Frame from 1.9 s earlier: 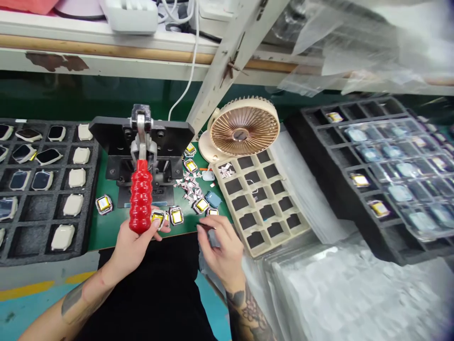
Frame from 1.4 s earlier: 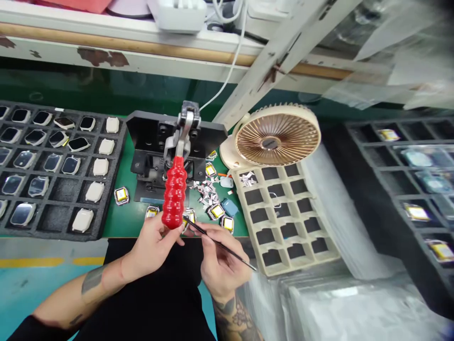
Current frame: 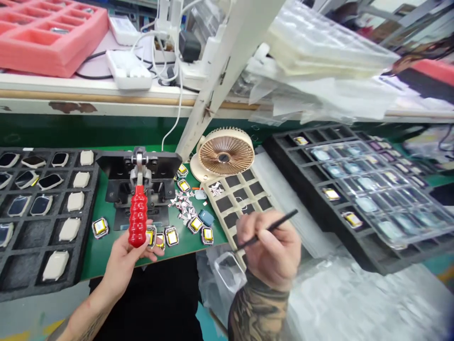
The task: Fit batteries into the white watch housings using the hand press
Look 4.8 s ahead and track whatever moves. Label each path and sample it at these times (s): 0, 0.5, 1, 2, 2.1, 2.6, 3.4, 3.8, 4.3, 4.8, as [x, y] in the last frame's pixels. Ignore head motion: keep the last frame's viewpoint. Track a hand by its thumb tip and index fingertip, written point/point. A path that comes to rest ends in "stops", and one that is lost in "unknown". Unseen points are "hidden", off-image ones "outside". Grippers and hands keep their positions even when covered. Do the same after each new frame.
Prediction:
watch body with yellow-edged battery: [150, 237] [140, 243] [157, 250] [148, 244] [147, 244] [153, 243] [157, 249] [174, 259] [176, 257] [177, 254]
black tweezers: [266, 231] [203, 194] [180, 232] [176, 229] stops
left hand: [150, 234]/[151, 220] [138, 241]/[141, 228] [158, 249]/[159, 232] [150, 250]/[150, 229] [147, 248]/[146, 226] [152, 244]/[157, 239] [159, 243]/[160, 250] [182, 267]/[172, 255] unknown
right hand: [258, 225]/[256, 229] [196, 190]/[194, 184] [187, 243]/[183, 238] [256, 215]/[247, 214] [257, 215]/[249, 211] [172, 237]/[167, 235] [153, 259]/[155, 237] [289, 297]/[298, 279] [367, 281]/[373, 276] outside

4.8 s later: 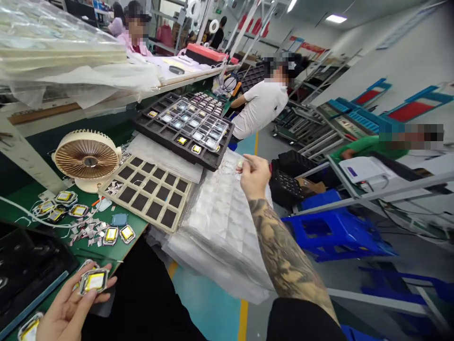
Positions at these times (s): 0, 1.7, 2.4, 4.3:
watch body with yellow-edged battery: [94, 281] outside outside hidden
red-handled press lever: hidden hidden [28, 110] [87, 219]
white watch back housing: [240, 165] outside outside hidden
left hand: [97, 282]/[92, 262] outside outside outside

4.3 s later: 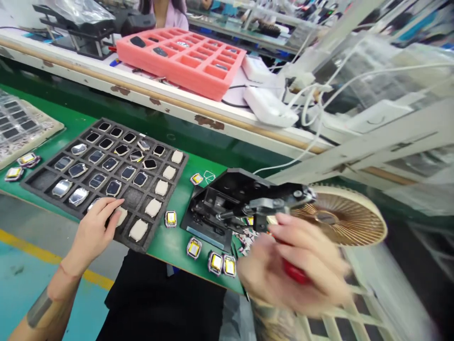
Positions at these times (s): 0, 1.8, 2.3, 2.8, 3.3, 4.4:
left hand: [119, 211]/[126, 199] outside outside outside outside outside
right hand: [245, 225]/[273, 248] outside outside outside outside outside

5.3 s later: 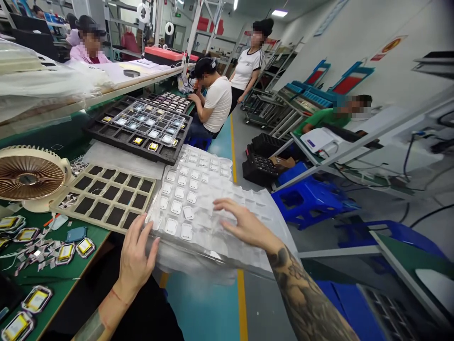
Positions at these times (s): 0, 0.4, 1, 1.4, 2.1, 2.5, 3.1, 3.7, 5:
black tweezers: [57, 278] [57, 278] [57, 278] [50, 270] [54, 270] [49, 260] [47, 267] [32, 273] outside
translucent white cover sheet: [245, 227] [247, 216] hidden hidden hidden hidden hidden hidden hidden
left hand: [155, 237]/[155, 222] [124, 276]/[127, 259] [40, 331]/[38, 311] outside unknown
right hand: [225, 221]/[215, 213] [204, 177]/[205, 176] unknown

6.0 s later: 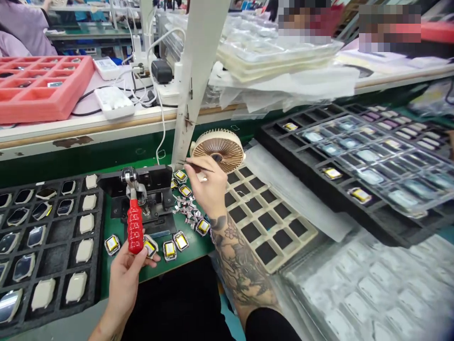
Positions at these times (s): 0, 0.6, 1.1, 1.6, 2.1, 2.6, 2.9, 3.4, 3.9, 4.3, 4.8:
watch body with yellow-edged battery: [150, 246] [166, 247] [164, 248] [175, 249] [154, 249] [156, 248] [156, 249] [155, 248] [156, 251] [167, 245] [167, 244]
black tweezers: [200, 168] [190, 236] stops
left hand: [147, 243]/[143, 231] [167, 248]/[163, 237] [165, 248]/[162, 242] [176, 249]/[171, 239] [153, 251]/[151, 242] [151, 248]/[151, 240] [150, 249]/[150, 242] [152, 248]/[152, 242] [152, 246]/[153, 242] [159, 244]/[160, 239] [168, 247]/[170, 251]
right hand: [186, 164]/[183, 160] [196, 248]/[192, 242] [215, 239]/[213, 231] [236, 210]/[230, 207] [224, 188]/[221, 191] [224, 188]/[222, 190] [224, 187]/[222, 188] [226, 188]/[222, 191] [224, 188]/[219, 187] [169, 235]/[167, 233] [172, 237]/[170, 236]

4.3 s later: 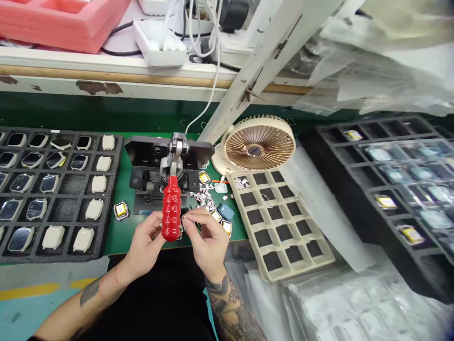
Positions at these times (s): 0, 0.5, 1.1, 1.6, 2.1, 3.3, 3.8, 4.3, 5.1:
watch body with yellow-edged battery: [180, 229] [179, 227] [183, 229] [171, 235] [170, 237] [189, 253] [188, 246] [187, 240] [167, 222]
white watch back housing: hidden hidden hidden hidden hidden hidden hidden outside [163, 241]
left hand: [173, 226]/[172, 221] [181, 231]/[180, 235] [177, 234]/[177, 241] [175, 238]/[168, 248] [173, 234]/[166, 248] [201, 261]/[189, 237] unknown
right hand: [185, 220]/[184, 219] [187, 224]/[187, 223] [180, 226]/[179, 225] [180, 232]/[178, 232] [173, 247]/[172, 230] outside unknown

